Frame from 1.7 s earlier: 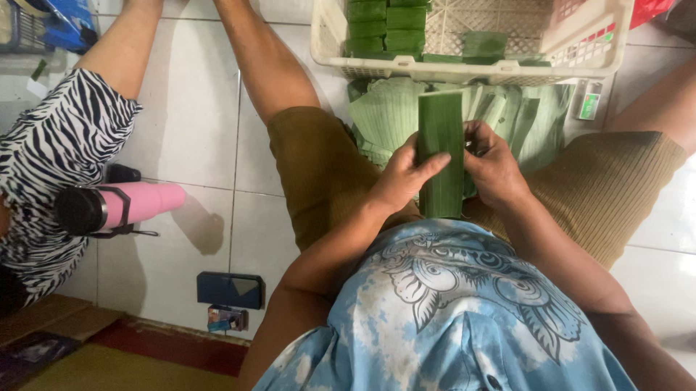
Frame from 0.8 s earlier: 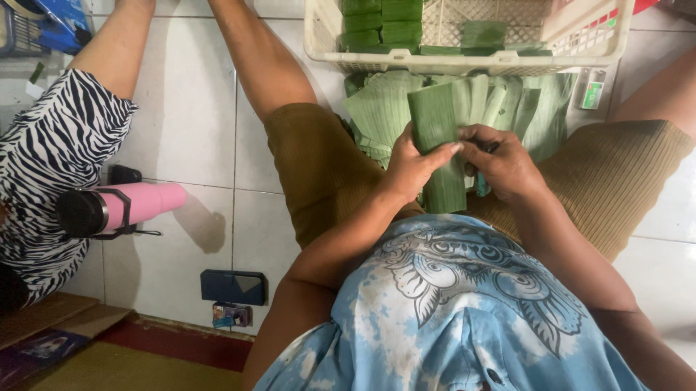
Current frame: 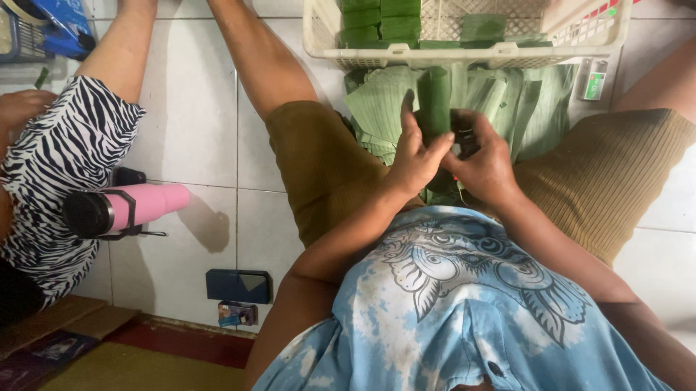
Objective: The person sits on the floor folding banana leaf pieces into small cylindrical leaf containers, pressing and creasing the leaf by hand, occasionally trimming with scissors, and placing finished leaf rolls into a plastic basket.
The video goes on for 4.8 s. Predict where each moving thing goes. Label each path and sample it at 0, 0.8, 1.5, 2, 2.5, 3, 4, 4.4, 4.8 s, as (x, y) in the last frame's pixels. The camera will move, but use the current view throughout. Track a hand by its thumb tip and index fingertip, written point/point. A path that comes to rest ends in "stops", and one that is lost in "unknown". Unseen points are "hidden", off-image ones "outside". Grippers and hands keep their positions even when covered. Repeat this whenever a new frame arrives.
banana leaf sheet: (436, 119) (446, 182) (443, 183) (442, 191) (445, 170) (461, 110) (425, 127) (426, 133) (406, 119)
small teal stapler: (465, 141) (490, 182) (487, 183) (484, 201) (484, 198) hidden hidden hidden (473, 165)
left hand: (449, 134)/(416, 89) (445, 135)/(448, 132) (450, 137)/(453, 131) (451, 152)/(454, 146) (450, 168)/(432, 122) (448, 121)/(443, 107) (423, 148)/(419, 126) (421, 149)/(417, 130) (385, 132)/(372, 110)
right hand: (441, 147)/(454, 115) (461, 139)/(459, 132) (464, 136)/(463, 137) (463, 161)/(465, 155) (477, 163)/(466, 152) (467, 130)/(476, 108) (440, 154)/(441, 138) (439, 150)/(444, 133) (464, 127)/(464, 118)

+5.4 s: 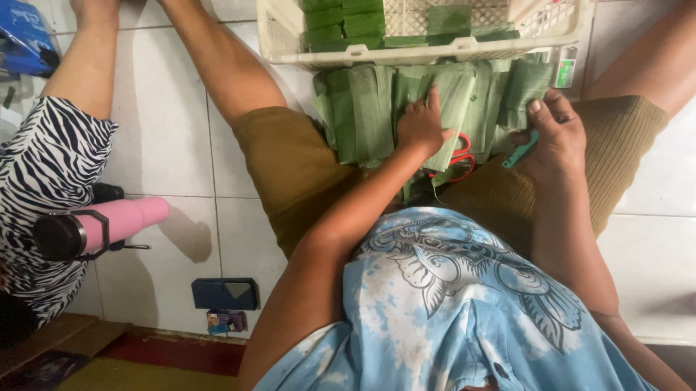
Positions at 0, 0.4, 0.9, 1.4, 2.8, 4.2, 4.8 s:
banana leaf sheet: (450, 117) (435, 115) (391, 115) (390, 134) (404, 133) (413, 187) (423, 188)
short folded leaf piece: (524, 95) (516, 97) (484, 106) (418, 124) hidden hidden hidden
small teal stapler: (521, 149) (516, 151) (494, 158) (435, 163) hidden hidden hidden
left hand: (457, 129)/(430, 82) (432, 106)/(430, 112) (377, 110)/(378, 104) (365, 123)/(382, 110) (411, 140)/(410, 113) (413, 147)/(417, 139) (416, 142)/(424, 139)
right hand: (533, 101)/(540, 97) (525, 108)/(531, 99) (497, 117)/(495, 102) (416, 134)/(425, 116) (412, 152)/(426, 115) (430, 147)/(430, 136) (437, 148)/(436, 137)

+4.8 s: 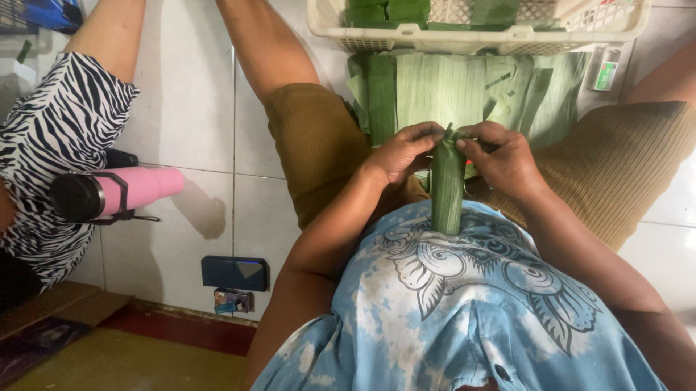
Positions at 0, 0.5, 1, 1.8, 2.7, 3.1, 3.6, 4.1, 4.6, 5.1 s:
banana leaf sheet: (448, 181) (447, 184) (429, 175) (416, 191) (428, 164) (439, 112) (451, 175) (442, 196) stops
small teal stapler: hidden hidden (474, 185) (465, 168) (492, 129) (495, 156) (491, 184) hidden hidden hidden
left hand: (437, 137)/(445, 135) (452, 138)/(448, 133) (431, 131)/(446, 142) (444, 154)/(443, 152) (419, 135)/(442, 125) (450, 137)/(435, 99) (451, 169)/(453, 144) (437, 173)/(443, 169) (449, 178)/(433, 159) (449, 166)/(446, 162)
right hand: (460, 144)/(459, 134) (462, 141)/(466, 136) (469, 152)/(465, 145) (448, 183)/(459, 144) (468, 131)/(475, 101) (468, 161)/(478, 130) (473, 156)/(475, 142) (462, 168)/(459, 161) (460, 177)/(460, 165) (459, 164)/(460, 160)

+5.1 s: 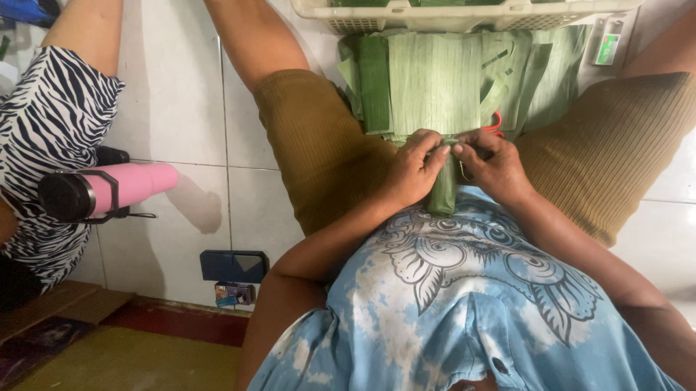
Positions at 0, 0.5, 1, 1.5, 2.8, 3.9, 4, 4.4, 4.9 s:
banana leaf sheet: (375, 85) (375, 85) (375, 85) (375, 85) (388, 97) (427, 103) (427, 107) (428, 119) (418, 129)
banana leaf sheet: (443, 181) (430, 164) (427, 176) (425, 174) hidden hidden hidden hidden hidden
small teal stapler: hidden (463, 177) (461, 162) (457, 159) outside hidden hidden (462, 159) hidden
left hand: (447, 150)/(444, 146) (427, 129)/(436, 137) (438, 147)/(439, 145) (432, 143)/(436, 142) (385, 92)/(365, 75) (400, 106)/(403, 91) (405, 110)/(408, 98) (425, 111)/(431, 113) (415, 123)/(427, 118)
right hand: (457, 148)/(458, 144) (467, 145)/(454, 138) (441, 177)/(453, 139) (442, 170)/(450, 143) outside (443, 110)/(452, 112) (443, 111)/(450, 115) (431, 121)/(433, 129) outside

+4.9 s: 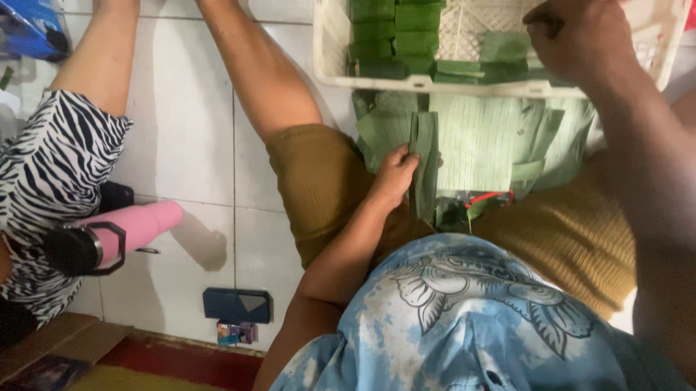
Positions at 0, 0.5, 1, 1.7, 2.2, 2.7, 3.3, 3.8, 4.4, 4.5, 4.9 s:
banana leaf sheet: (424, 163) (427, 187) (431, 192) (428, 179) (435, 126) (440, 168) (459, 179) (455, 189) (466, 186) (481, 174) (496, 153)
small dark leaf square: (505, 52) (497, 70) (502, 70) (518, 22) (442, 170) (452, 163) (470, 167) (461, 191) (468, 184) (483, 173) (504, 152)
small teal stapler: hidden hidden hidden (575, 59) hidden hidden hidden hidden (510, 208) (516, 204) (520, 189)
small green leaf roll: (459, 72) (459, 72) (463, 72) (467, 57) stops
left hand: (420, 154)/(432, 150) (421, 180)/(435, 178) (424, 187)/(437, 183) (421, 171)/(431, 163) (422, 143)/(436, 134) (435, 141)/(443, 131) (455, 158)/(465, 152) (443, 176)/(457, 177) (445, 141)/(429, 140) (433, 117)/(409, 114) (419, 108)/(419, 112)
right hand: (533, 31)/(531, 29) (503, 112)/(501, 90) (508, 84)/(511, 78) (531, 33)/(528, 23) (452, 190)/(453, 173) (477, 187)/(475, 178) (471, 185)/(483, 172) (463, 197)/(467, 174) (476, 189)/(479, 163) (489, 178)/(493, 153) (504, 156)/(506, 135)

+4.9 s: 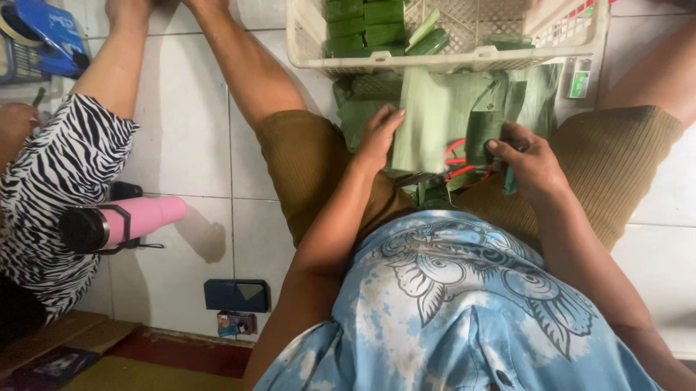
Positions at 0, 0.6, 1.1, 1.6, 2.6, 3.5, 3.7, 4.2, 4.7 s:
banana leaf sheet: (435, 119) (428, 144) (425, 149) (410, 133) (430, 185) (423, 204) (430, 201) stops
small teal stapler: (510, 177) hidden hidden hidden (472, 183) hidden hidden hidden hidden
left hand: (405, 107)/(406, 111) (435, 140)/(434, 118) (444, 155)/(441, 131) (434, 146)/(430, 125) (445, 166)/(436, 143) (440, 159)/(446, 147) (436, 156)/(440, 148) (437, 153)/(443, 149) (433, 143)/(452, 150)
right hand: (490, 146)/(491, 127) (443, 138)/(444, 125) (451, 144)/(447, 134) (445, 153)/(440, 121) (452, 150)/(450, 131) (453, 163)/(456, 148) (459, 161)/(459, 154) (457, 160)/(457, 152) (465, 144)/(463, 144)

